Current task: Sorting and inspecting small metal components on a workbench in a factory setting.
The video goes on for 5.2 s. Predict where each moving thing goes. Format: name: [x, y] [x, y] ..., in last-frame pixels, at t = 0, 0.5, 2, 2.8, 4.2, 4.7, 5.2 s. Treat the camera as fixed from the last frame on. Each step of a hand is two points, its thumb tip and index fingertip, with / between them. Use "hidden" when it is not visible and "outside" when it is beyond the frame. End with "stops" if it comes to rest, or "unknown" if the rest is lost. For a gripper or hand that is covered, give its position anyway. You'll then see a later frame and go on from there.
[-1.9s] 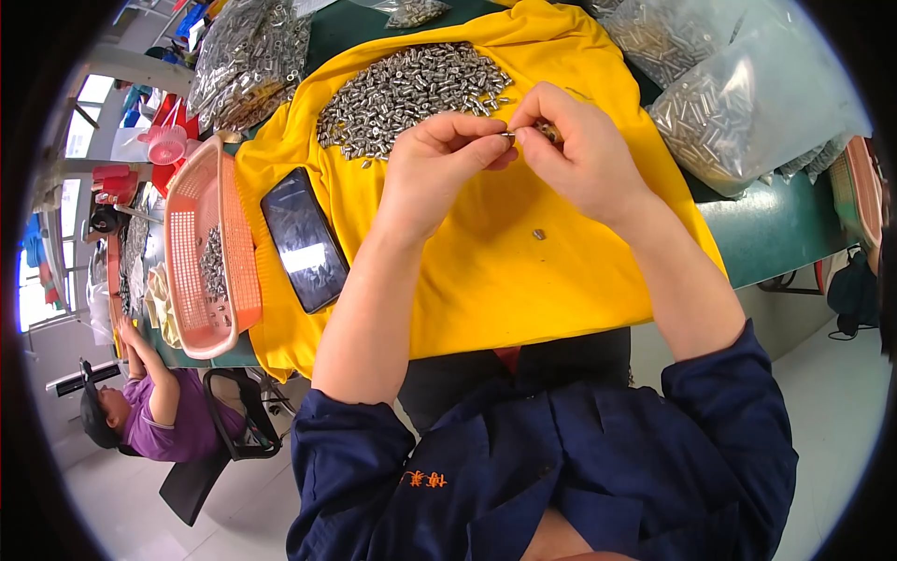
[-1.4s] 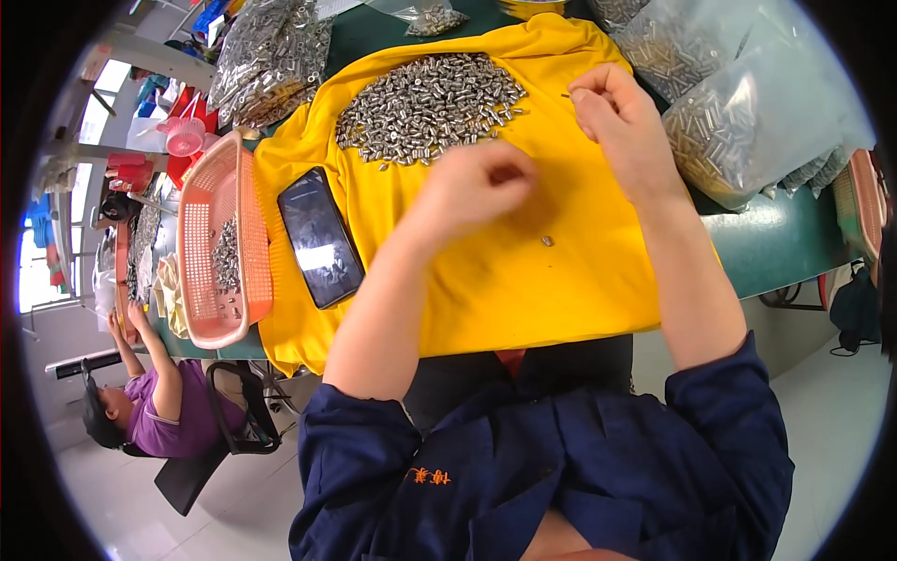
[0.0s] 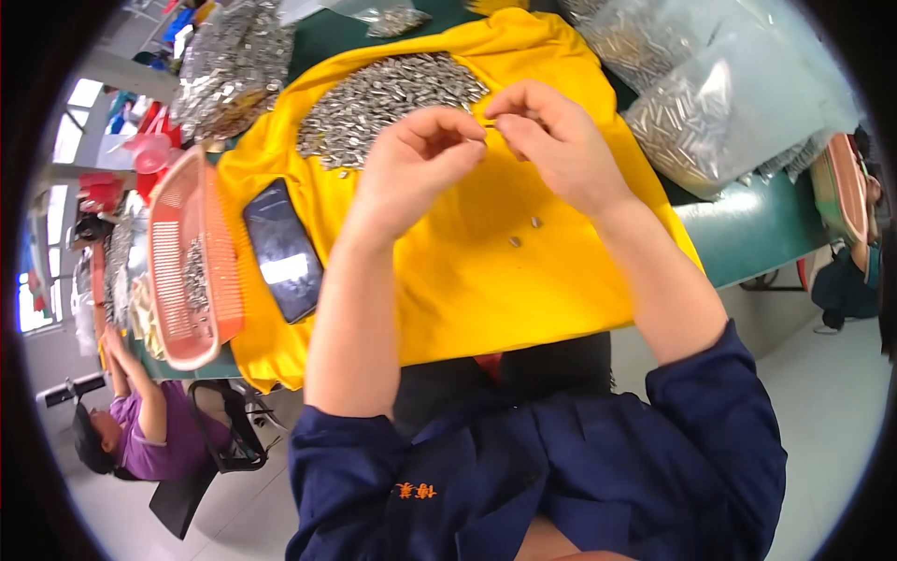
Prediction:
thin metal gauge pin: [489, 125] [499, 135] hidden hidden [518, 100] hidden hidden
left hand: [478, 145]/[480, 129] [479, 142]/[485, 128] [502, 148]/[507, 138] [513, 121]/[520, 114] [516, 201]/[523, 196] [500, 132]/[507, 122] [508, 130]/[509, 122]
right hand: [508, 117]/[502, 119] [512, 127]/[507, 129] [553, 98]/[549, 97] [547, 109]/[540, 106] [532, 97]/[529, 99] [530, 119]/[527, 118] [544, 113]/[540, 111]

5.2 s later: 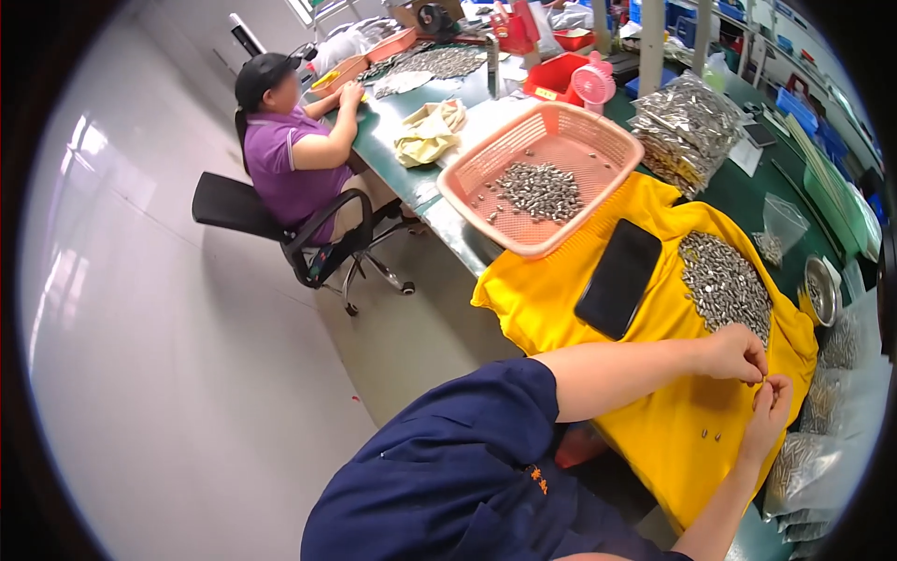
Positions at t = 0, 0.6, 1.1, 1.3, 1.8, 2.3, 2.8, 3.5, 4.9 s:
thin metal gauge pin: hidden hidden hidden hidden [759, 369] [762, 377] [759, 379] [780, 374] [768, 372]
small silver metal cap: hidden hidden hidden hidden hidden [759, 371] [757, 378] [716, 430] [716, 430]
left hand: [756, 377]/[759, 374] [754, 380]/[757, 375] [752, 381]/[754, 375] [748, 381]/[752, 375] [741, 357]/[743, 354] [749, 357]/[755, 355] [749, 365]/[752, 363] [744, 352]/[748, 349] [751, 353]/[755, 351]
right hand: [767, 385]/[767, 383] [766, 385]/[766, 383] [766, 385]/[770, 379] [763, 385]/[767, 377] [763, 374]/[765, 370] [767, 381]/[769, 377] [762, 382]/[765, 378] [785, 377]/[785, 372] [771, 379]/[770, 374]

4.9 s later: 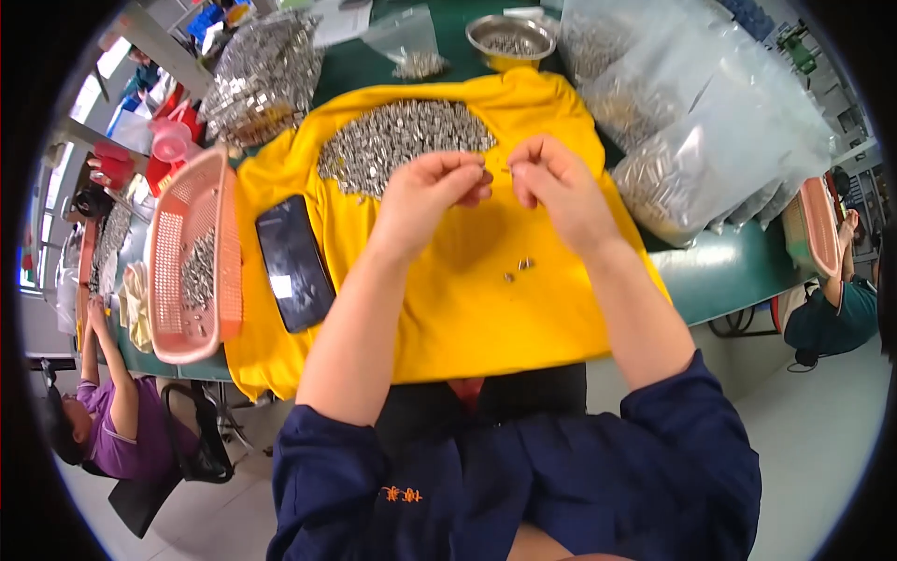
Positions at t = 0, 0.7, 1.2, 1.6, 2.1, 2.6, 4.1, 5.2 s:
thin metal gauge pin: [507, 170] [498, 190] [499, 191] [495, 191] [505, 174] [499, 184] stops
left hand: [474, 175]/[480, 167] [483, 192]/[489, 184] [485, 194]/[488, 187] [478, 195]/[482, 186] [471, 191]/[478, 182] [478, 185]/[485, 176] [475, 188]/[479, 178] [480, 192]/[488, 182]
right hand: [519, 171]/[513, 168] [510, 192]/[511, 188] [508, 192]/[513, 185] [506, 190]/[511, 184] [517, 171]/[519, 169] [511, 181]/[510, 176] [520, 183]/[515, 174] [515, 190]/[514, 183]

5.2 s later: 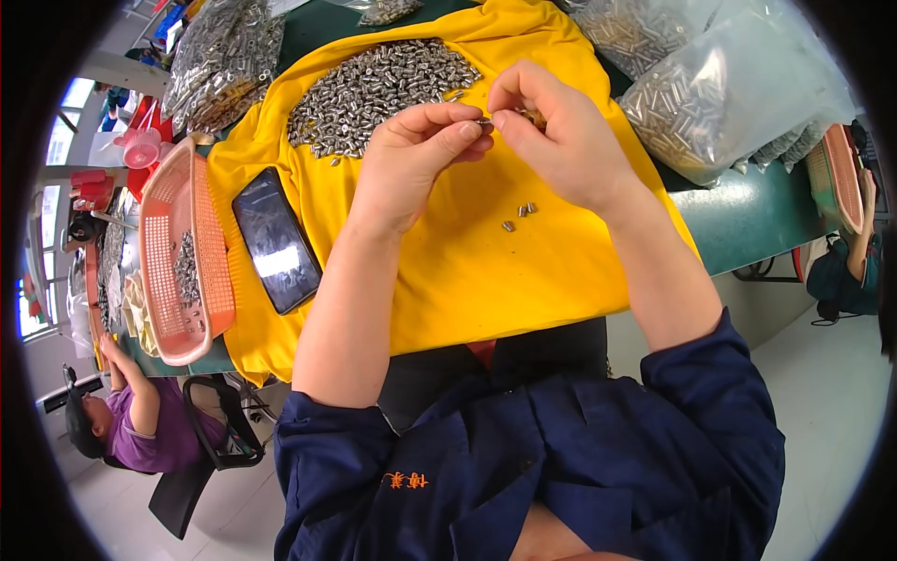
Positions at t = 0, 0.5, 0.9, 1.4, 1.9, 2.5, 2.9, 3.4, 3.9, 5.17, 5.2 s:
thin metal gauge pin: [489, 121] [486, 124] [485, 122] [496, 126] [490, 125] [504, 110] [560, 82] [538, 71] [516, 62] [478, 119] [478, 121]
left hand: [465, 125]/[474, 113] [470, 129]/[476, 117] [473, 130]/[477, 122] [481, 134]/[484, 127] [484, 136]/[488, 130] [372, 146]/[376, 145] [479, 2]/outside outside [454, 93]/[449, 91] [458, 137]/[460, 126] [458, 138]/[460, 126]
right hand: [505, 118]/[504, 110] [497, 122]/[497, 112] [498, 123]/[494, 114] [507, 123]/[505, 119] [501, 122]/[498, 115] [516, 104]/[511, 99] [469, 160]/[458, 148] [499, 106]/[495, 94] [527, 67]/[525, 64] [490, 119]/[487, 118] [489, 121]/[488, 120]

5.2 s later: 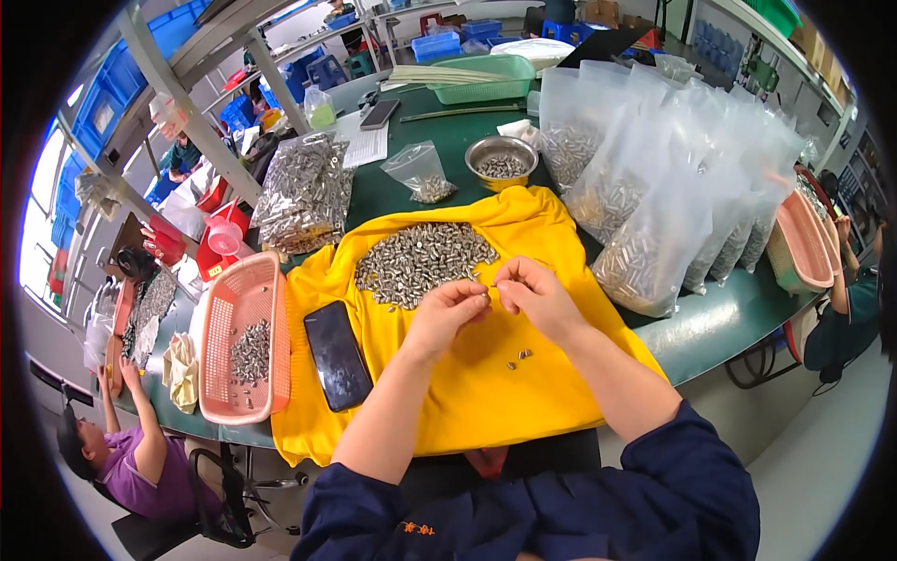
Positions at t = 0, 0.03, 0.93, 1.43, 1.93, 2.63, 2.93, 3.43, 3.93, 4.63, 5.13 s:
thin metal gauge pin: [493, 286] [494, 288] [497, 295] [495, 297] [510, 277] [496, 290] [498, 292] [496, 296] [517, 262] [512, 257] [501, 280]
small silver metal cap: hidden hidden hidden hidden hidden [491, 294] [494, 296] [494, 299] [498, 321] [504, 350] [504, 350]
left hand: [480, 298]/[481, 289] [480, 298]/[482, 290] [483, 300]/[486, 292] [487, 303]/[488, 296] [472, 299]/[470, 293] [478, 293]/[484, 284] [482, 296]/[486, 287] [486, 300]/[489, 293] [487, 313]/[489, 306] [469, 271]/[465, 267] [484, 286]/[488, 277]
right hand: [501, 286]/[499, 285] [501, 287]/[500, 287] [504, 295]/[505, 292] [500, 299]/[505, 294] [513, 282]/[517, 276] [505, 288]/[506, 286] [504, 291]/[505, 289] [506, 297]/[507, 294] [517, 269]/[516, 268] [522, 259]/[523, 259] [512, 275]/[513, 275]

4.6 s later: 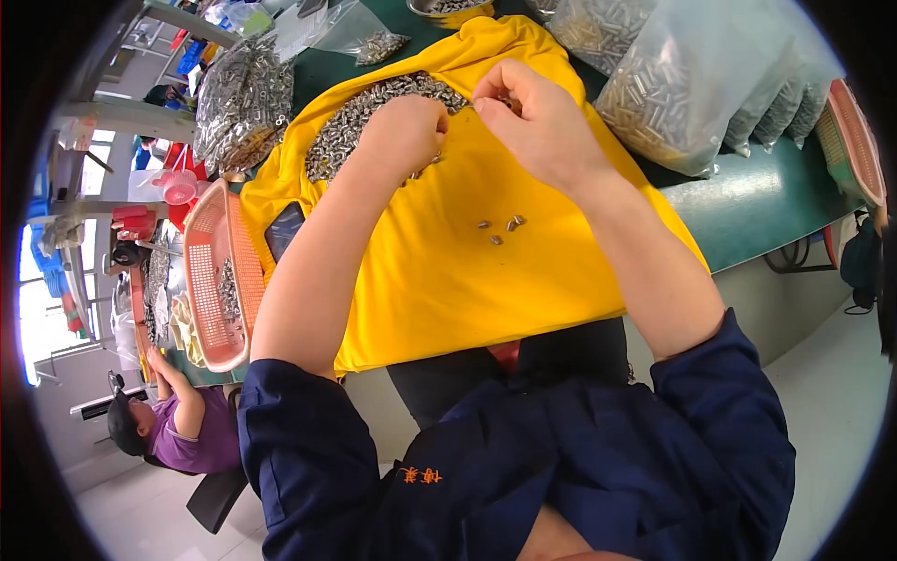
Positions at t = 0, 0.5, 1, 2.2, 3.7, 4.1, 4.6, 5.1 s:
thin metal gauge pin: [469, 104] [459, 136] [459, 150] [460, 143] [477, 111] [467, 117] [462, 141] [459, 155]
left hand: [435, 131]/[431, 128] [438, 148]/[444, 136] [446, 160]/[450, 146] [439, 155]/[441, 143] [431, 158]/[435, 143] [437, 163]/[438, 155] [443, 154]/[446, 143] [450, 162]/[453, 151]
right hand: [483, 104]/[487, 103] [472, 127]/[474, 127] [469, 148]/[469, 146] [472, 141]/[475, 138] [486, 106]/[486, 106] [477, 113]/[479, 112] [472, 134]/[473, 134] [470, 153]/[472, 150]

